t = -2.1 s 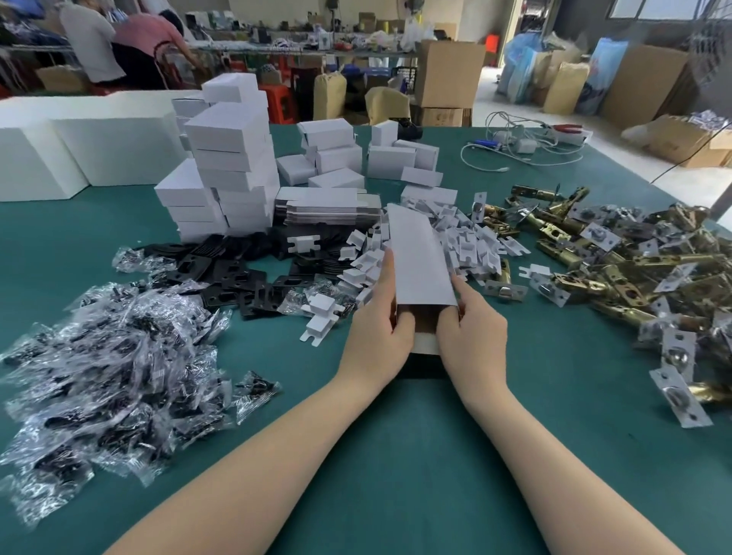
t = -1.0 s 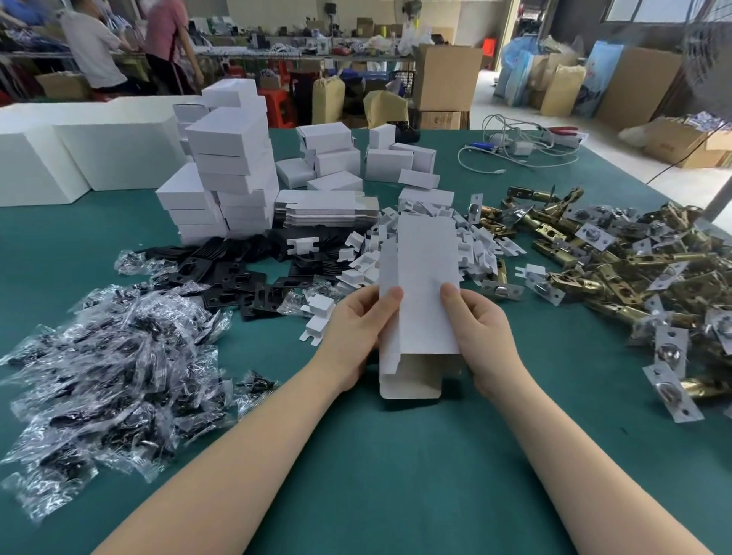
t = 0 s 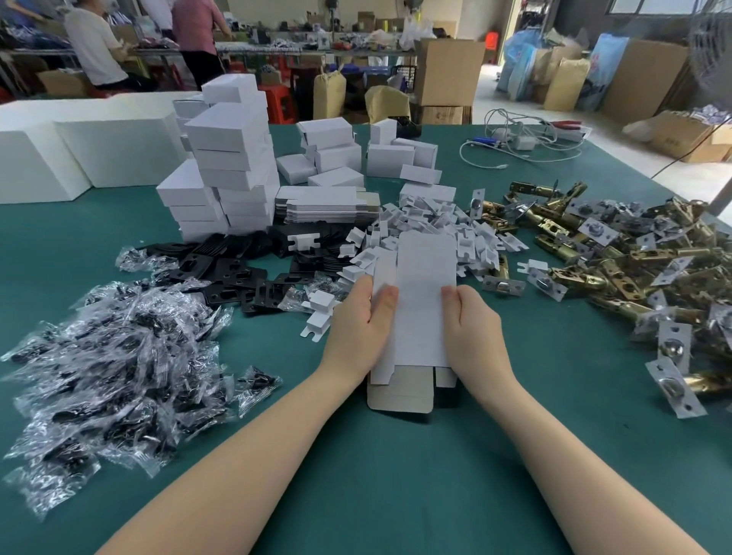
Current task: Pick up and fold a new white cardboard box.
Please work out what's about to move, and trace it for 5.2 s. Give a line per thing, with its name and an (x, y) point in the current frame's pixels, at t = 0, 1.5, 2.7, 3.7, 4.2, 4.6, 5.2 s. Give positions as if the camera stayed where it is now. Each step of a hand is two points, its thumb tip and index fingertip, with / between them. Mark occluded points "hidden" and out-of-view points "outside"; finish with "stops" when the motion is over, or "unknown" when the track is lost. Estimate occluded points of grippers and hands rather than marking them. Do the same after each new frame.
white cardboard box: (416, 315) (416, 289) (416, 290) (416, 290) (418, 291) (422, 264) (420, 310)
left hand: (394, 283)/(381, 294) (371, 278)/(397, 258) (401, 297)/(405, 278) (409, 293)/(412, 291) (416, 305)/(419, 300) (440, 330)/(434, 291) (422, 346)/(406, 277)
right hand: (447, 285)/(448, 317) (438, 304)/(433, 276) (429, 318)/(430, 293) (433, 297)/(440, 299) (442, 287)/(445, 284) (463, 285)/(465, 272) (469, 273)/(465, 255)

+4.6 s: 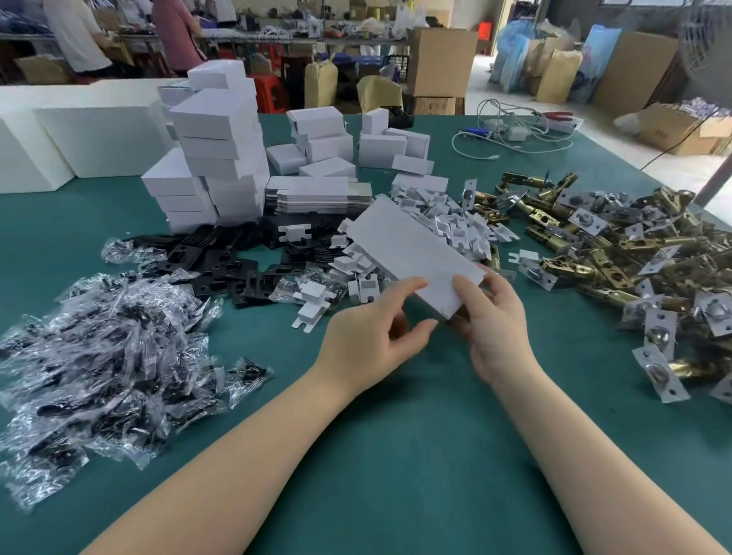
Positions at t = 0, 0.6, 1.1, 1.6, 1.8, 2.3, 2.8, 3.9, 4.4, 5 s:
white cardboard box: (414, 254) (412, 300) (411, 301) (407, 299) (406, 297) (404, 295) (401, 289) stops
left hand: (432, 320)/(426, 281) (414, 336)/(399, 267) (412, 338)/(398, 265) (411, 334)/(394, 264) (410, 333)/(392, 262) (412, 328)/(391, 261) (413, 323)/(383, 255) stops
right hand: (455, 274)/(457, 262) (461, 262)/(457, 244) (451, 266)/(451, 247) (450, 270)/(436, 247) (449, 273)/(438, 243) (451, 271)/(447, 260) (451, 272)/(443, 256) (447, 274)/(444, 255) (452, 272)/(447, 269) (451, 274)/(446, 264)

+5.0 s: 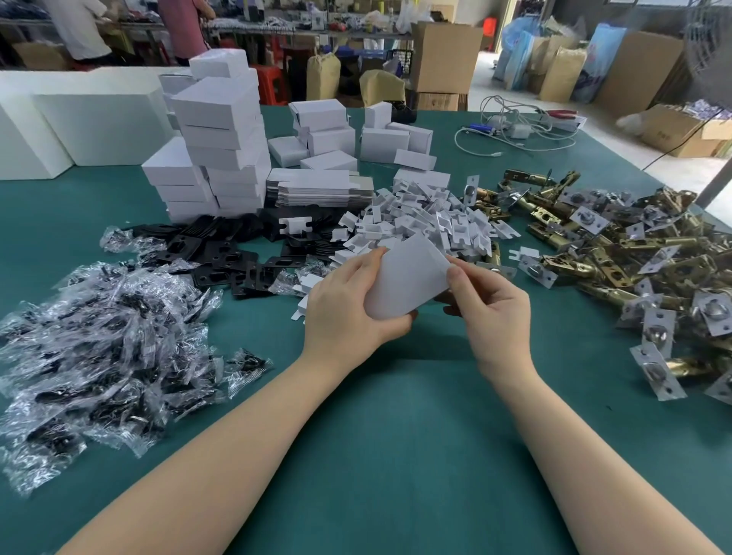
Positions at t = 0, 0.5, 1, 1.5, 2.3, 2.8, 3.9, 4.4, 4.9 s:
white cardboard box: (400, 281) (400, 280) (398, 273) (397, 276) (406, 282) (395, 319) (410, 280) stops
left hand: (411, 314)/(384, 249) (410, 312)/(382, 246) (409, 306)/(378, 244) (404, 311)/(375, 243) (415, 309)/(384, 245) (414, 305)/(400, 246) (403, 301)/(399, 271) stops
right hand: (451, 269)/(447, 259) (448, 274)/(452, 257) (443, 274)/(448, 247) (441, 281)/(447, 256) (414, 297)/(442, 236) (433, 323)/(407, 287) (516, 230)/(505, 229) (485, 257)/(501, 255) (493, 236)/(506, 242)

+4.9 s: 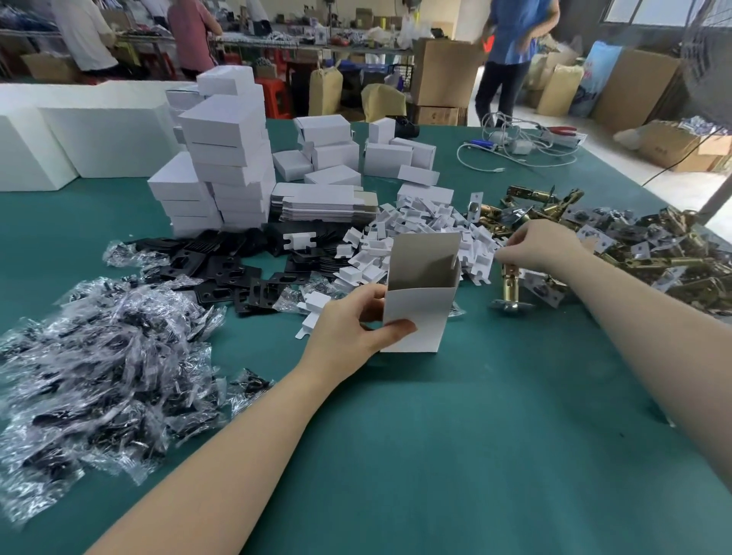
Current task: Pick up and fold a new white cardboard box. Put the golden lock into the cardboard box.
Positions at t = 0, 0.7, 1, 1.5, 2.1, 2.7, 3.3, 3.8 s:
golden lock latch: (510, 286) (513, 140) (430, 233) (415, 269) hidden hidden hidden hidden
small white plastic insert: hidden hidden hidden hidden hidden (472, 254) (443, 254) hidden
left hand: (411, 322)/(407, 294) (402, 317)/(397, 287) (399, 315)/(394, 286) (401, 318)/(398, 288) (399, 317)/(392, 292) (400, 313)/(395, 286) (402, 318)/(394, 293) (401, 320)/(394, 293)
right hand: (499, 254)/(512, 260) (532, 104)/(537, 97) (428, 190)/(427, 182) (401, 236)/(406, 227) (470, 263)/(473, 244) (472, 249)/(470, 250) (445, 241)/(435, 238) (449, 261)/(428, 270)

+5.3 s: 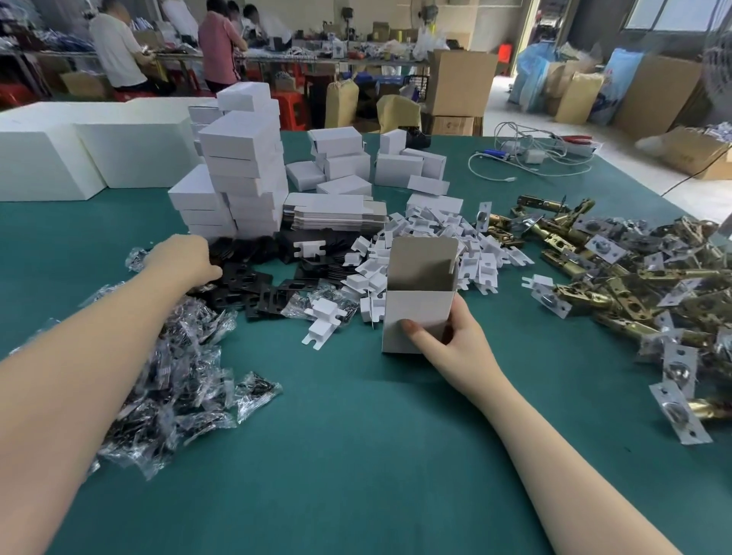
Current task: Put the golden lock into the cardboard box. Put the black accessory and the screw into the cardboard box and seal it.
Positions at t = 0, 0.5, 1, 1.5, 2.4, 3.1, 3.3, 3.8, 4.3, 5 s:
black strike plate: hidden hidden (219, 264) (303, 207) (418, 247) hidden hidden hidden hidden hidden
clear bag of screws: hidden hidden hidden hidden hidden hidden hidden hidden (209, 321) (210, 285)
left hand: (213, 269)/(195, 267) (217, 247)/(210, 242) (238, 251)/(229, 247) (297, 208)/(302, 193) (419, 238)/(440, 222) (430, 268)/(444, 266) (421, 273)/(433, 265) (257, 259)/(255, 260) (210, 316)/(201, 297) (206, 260)/(225, 256)
right hand: (402, 323)/(416, 289) (404, 322)/(415, 292) (404, 323)/(416, 293) (403, 321)/(417, 293) (415, 310)/(425, 279) (413, 311)/(421, 283) (413, 310)/(421, 289) (403, 323)/(420, 291) (406, 318)/(421, 289) (405, 316)/(421, 287)

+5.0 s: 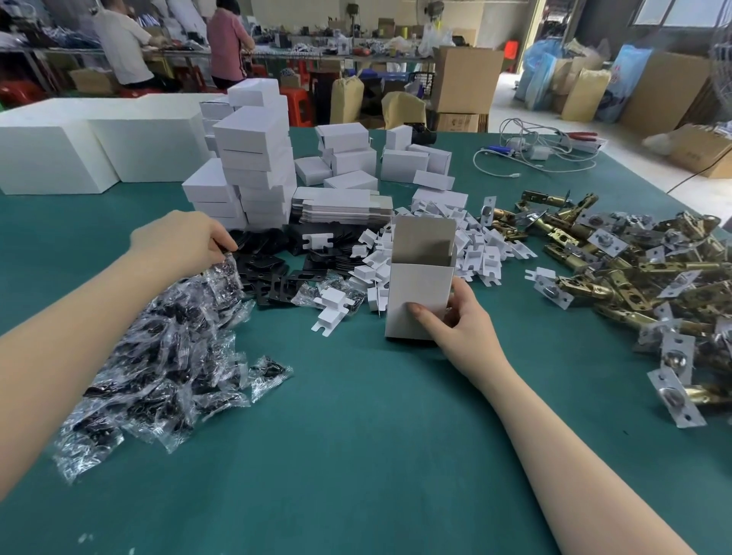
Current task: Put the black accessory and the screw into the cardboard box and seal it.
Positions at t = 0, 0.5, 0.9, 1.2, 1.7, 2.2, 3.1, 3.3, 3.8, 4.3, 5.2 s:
white cardboard box: (420, 287) (419, 288) (419, 287) (421, 288) (420, 290) (419, 290) (422, 294) (416, 299) (414, 300) (414, 307) (413, 306)
clear bag of screws: (223, 275) (290, 235) (346, 238) (368, 240) (424, 241) (434, 252) hidden hidden hidden hidden hidden
left hand: (220, 250)/(238, 247) (272, 232)/(287, 217) (345, 261)/(348, 221) (384, 255)/(375, 224) (438, 247)/(445, 229) (436, 236)/(445, 235) (402, 270)/(391, 245) (399, 280)/(390, 254) (389, 271)/(402, 261) (382, 274)/(405, 263) (400, 274)/(404, 262)
right hand: (411, 305)/(426, 277) (410, 305)/(427, 277) (411, 305)/(427, 278) (410, 305)/(426, 279) (411, 303)/(428, 276) (412, 303)/(429, 274) (422, 299)/(456, 253) (425, 296)/(451, 259) (444, 269)/(454, 249) (443, 281)/(441, 270) (439, 274)/(443, 265)

